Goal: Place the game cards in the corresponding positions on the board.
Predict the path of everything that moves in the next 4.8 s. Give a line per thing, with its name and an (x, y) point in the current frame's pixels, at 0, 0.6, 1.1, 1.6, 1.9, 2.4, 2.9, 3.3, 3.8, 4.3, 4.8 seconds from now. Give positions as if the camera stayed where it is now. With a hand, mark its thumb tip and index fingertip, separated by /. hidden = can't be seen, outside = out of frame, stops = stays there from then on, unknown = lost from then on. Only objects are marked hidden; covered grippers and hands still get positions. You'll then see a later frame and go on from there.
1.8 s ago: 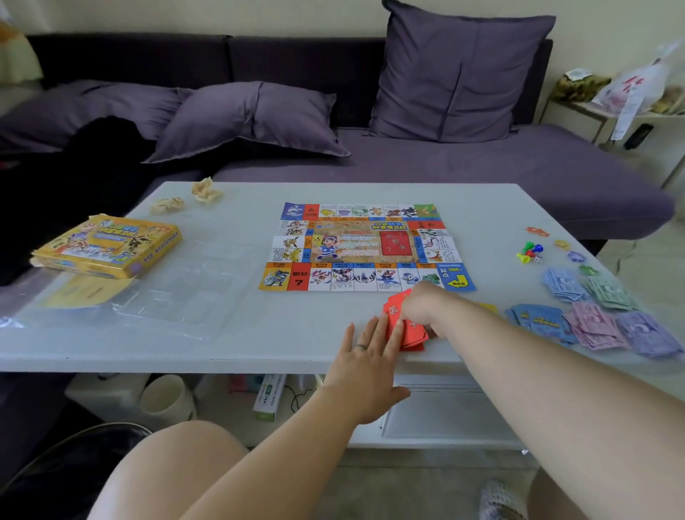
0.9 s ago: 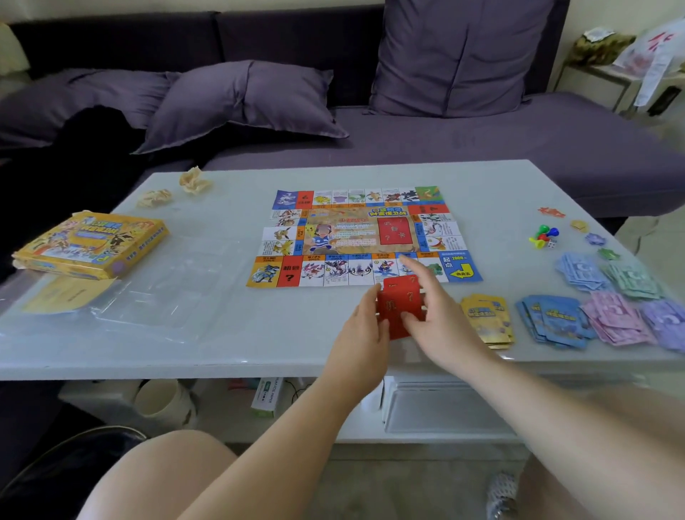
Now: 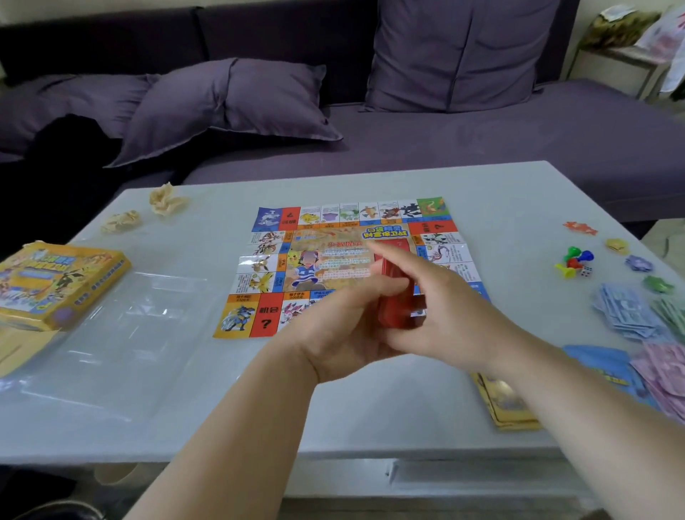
stack of red cards: (395, 296) (392, 285) (391, 290) (394, 251) stops
stack of yellow cards: (507, 399) (507, 399) (507, 399) (507, 399) (507, 399) (507, 399) (507, 399) (520, 393) (513, 391) (508, 380) (489, 333)
left hand: (412, 289)/(432, 286) (398, 270)/(418, 263) (395, 272)/(420, 273) (362, 273)/(353, 247) (372, 275)/(354, 251) (370, 276)/(355, 250) (436, 316)/(428, 285) (529, 409)/(474, 357) (522, 406)/(461, 332) (496, 378)/(469, 319) (480, 310)/(485, 291)
right hand: (375, 330)/(359, 236) (373, 329)/(380, 247) (381, 334)/(386, 287) (393, 268)/(383, 244) (384, 272)/(377, 251) (382, 267)/(378, 246) (521, 337)/(504, 316) (506, 396)/(506, 345) (496, 375)/(503, 366) (495, 353)/(484, 340) (544, 333)/(516, 287)

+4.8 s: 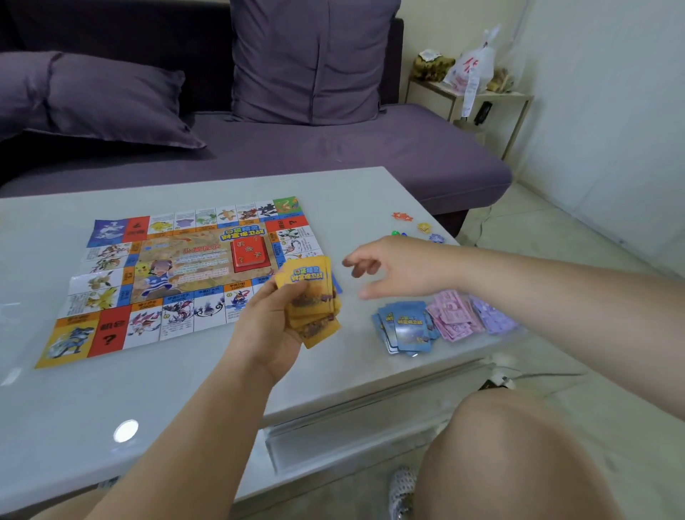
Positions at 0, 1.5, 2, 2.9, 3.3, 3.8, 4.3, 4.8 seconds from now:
stack of yellow cards: (308, 298) (235, 334) (218, 337) (233, 301) (239, 285) (239, 288) (246, 278) (243, 276)
stack of blue cards: (406, 327) (375, 343) (292, 292) (241, 292) (255, 289) (245, 284) (233, 278) (232, 270)
left hand: (307, 283)/(312, 268) (232, 319)/(244, 308) (213, 317)/(226, 301) (257, 283)/(271, 274) (265, 267)/(280, 270) (253, 279)/(263, 270) (247, 252)/(278, 269) (248, 259)/(276, 265)
right hand: (354, 292)/(339, 262) (356, 364)/(375, 344) (278, 290)/(265, 272) (222, 325)/(201, 252) (226, 316)/(206, 271) (221, 325)/(208, 248) (226, 312)/(210, 244) (223, 307)/(214, 250)

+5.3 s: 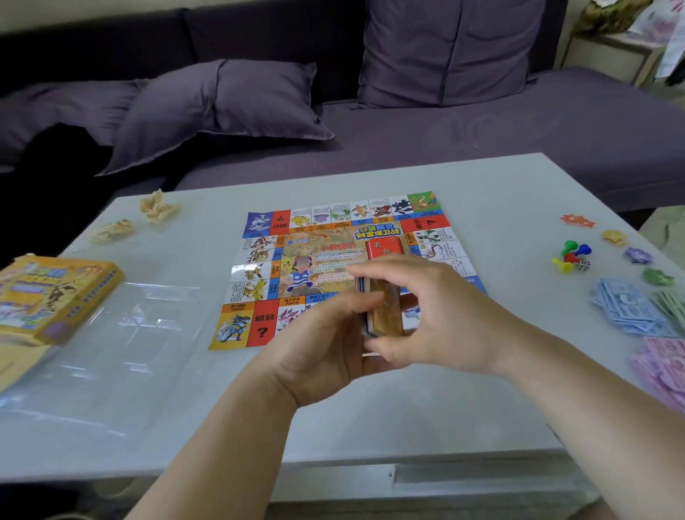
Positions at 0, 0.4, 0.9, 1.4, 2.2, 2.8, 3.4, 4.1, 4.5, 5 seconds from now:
stack of yellow cards: (381, 308) (296, 274) (217, 264) (210, 262) (261, 266) (253, 256) (238, 261) (234, 263) (248, 258) (251, 256)
stack of blue cards: (363, 303) (270, 267) hidden hidden hidden hidden hidden hidden hidden hidden
card with yellow Pikachu: hidden (297, 272) (247, 248) (235, 212) (296, 197) stops
card with purple creature: hidden hidden (232, 260) (227, 264) (271, 269) (266, 259) (260, 255) (300, 185) (332, 194) (320, 193)
card with green Bulbasaur: hidden hidden hidden hidden hidden hidden hidden (224, 255) (237, 250) (240, 249)
left hand: (389, 296)/(414, 290) (320, 261)/(320, 226) (241, 238)/(238, 228) (227, 236)/(220, 234) (258, 237)/(268, 236) (256, 247)/(263, 234) (255, 242)/(255, 233) (249, 241)/(244, 237) (259, 237)/(255, 233) (262, 235)/(260, 233)
right hand: (362, 342)/(337, 262) (304, 285)/(326, 254) (263, 258)/(257, 258) (249, 218)/(244, 218) (299, 190)/(306, 180) (270, 170)/(276, 172) (252, 261)/(263, 262) (292, 187)/(293, 178) (326, 190)/(334, 176) (298, 207)/(295, 196)

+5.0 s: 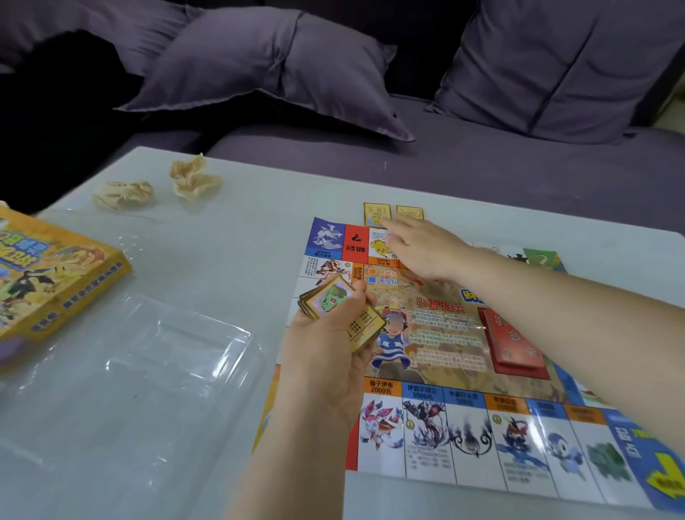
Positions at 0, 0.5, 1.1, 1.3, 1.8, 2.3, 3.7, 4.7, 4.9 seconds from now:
stack of yellow cards: (342, 310) (329, 310) (328, 321) (332, 329) (375, 344) (461, 411) outside (411, 425) (408, 439)
card with green Bulbasaur: (345, 309) (331, 309) (337, 321) (371, 335) (500, 393) outside outside stops
card with blue and red creature: hidden hidden hidden (326, 312) (378, 346) (469, 420) outside outside outside
left hand: (366, 282)/(363, 276) (354, 281)/(349, 274) (360, 296)/(354, 283) (361, 305)/(359, 294) (423, 325)/(406, 312) (515, 399)/(495, 374) outside/(681, 504) (443, 405)/(444, 358) (438, 403)/(440, 376)
right hand: (386, 231)/(379, 212) (380, 227)/(375, 211) (357, 324)/(360, 331) (389, 326)/(386, 328) (492, 355)/(492, 338) outside outside outside outside

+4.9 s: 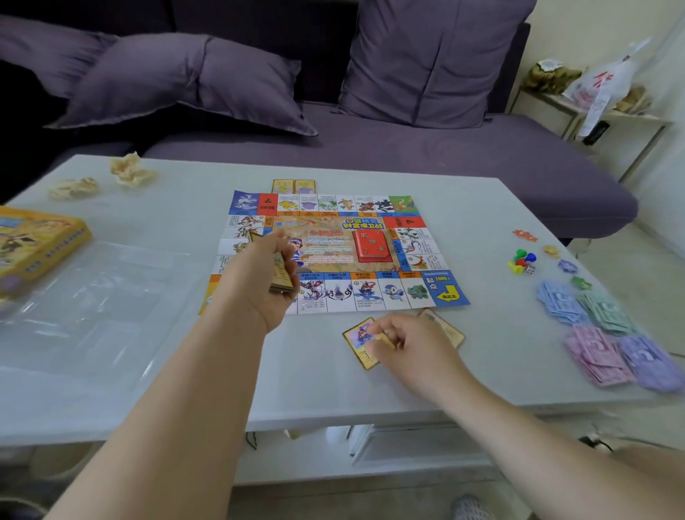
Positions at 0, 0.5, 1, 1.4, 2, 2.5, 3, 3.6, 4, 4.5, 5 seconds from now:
stack of yellow cards: (278, 266) (337, 317) (392, 367) (387, 360) (383, 357) (358, 305) (364, 288) (324, 275) (285, 242) (251, 232) (264, 242)
card with blue and red creature: (368, 342) (377, 338) (383, 337) (381, 334) stops
card with light green creature: hidden hidden hidden hidden hidden (359, 303) (381, 282) (373, 264) (324, 190) (329, 179) (322, 182)
card with dark red creature: hidden hidden hidden hidden hidden hidden (351, 275) (325, 274) (286, 241) (252, 232) (264, 241)
left hand: (291, 244)/(290, 230) (360, 319)/(375, 302) (390, 367)/(402, 344) (384, 361)/(398, 336) (380, 358)/(395, 333) (366, 285)/(380, 282) (388, 278)/(389, 267) (358, 265)/(353, 256) (304, 222)/(300, 222) (252, 211)/(256, 203) (262, 220)/(267, 212)
right hand: (369, 336)/(364, 332) (374, 328)/(379, 319) (439, 352)/(412, 321) (436, 351)/(413, 319) (433, 349)/(414, 315) (423, 302)/(408, 287) (382, 289)/(389, 283) (374, 260)/(370, 259) (329, 203)/(329, 199) (338, 172)/(341, 169) (326, 185)/(324, 194)

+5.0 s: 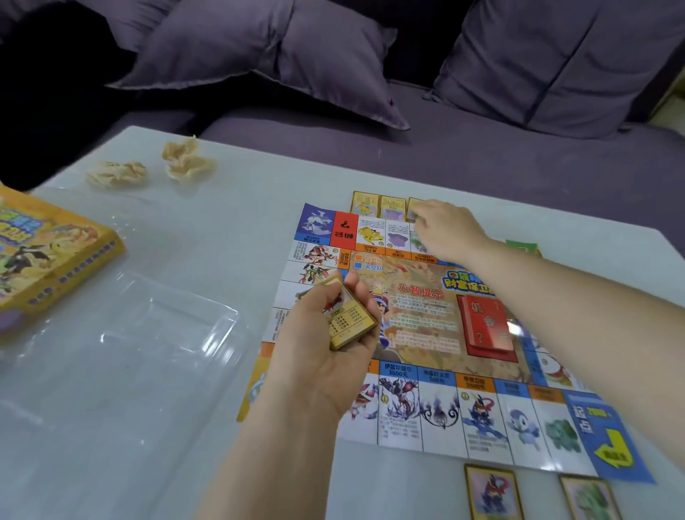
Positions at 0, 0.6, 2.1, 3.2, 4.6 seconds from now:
stack of yellow cards: (341, 313) (339, 314) (458, 422) (378, 298) (415, 305)
card with dark red creature: (342, 312) (340, 313) (488, 419) (470, 214) (477, 224)
card with blue Lucario: hidden hidden (455, 399) (379, 297) (417, 302)
left hand: (345, 282)/(352, 266) (341, 283)/(350, 267) (523, 416)/(506, 391) (396, 266)/(403, 267) (428, 298)/(442, 281)
right hand: (425, 214)/(417, 223) (422, 221)/(413, 218) (507, 410)/(523, 428) (482, 201)/(485, 191) (506, 207)/(487, 192)

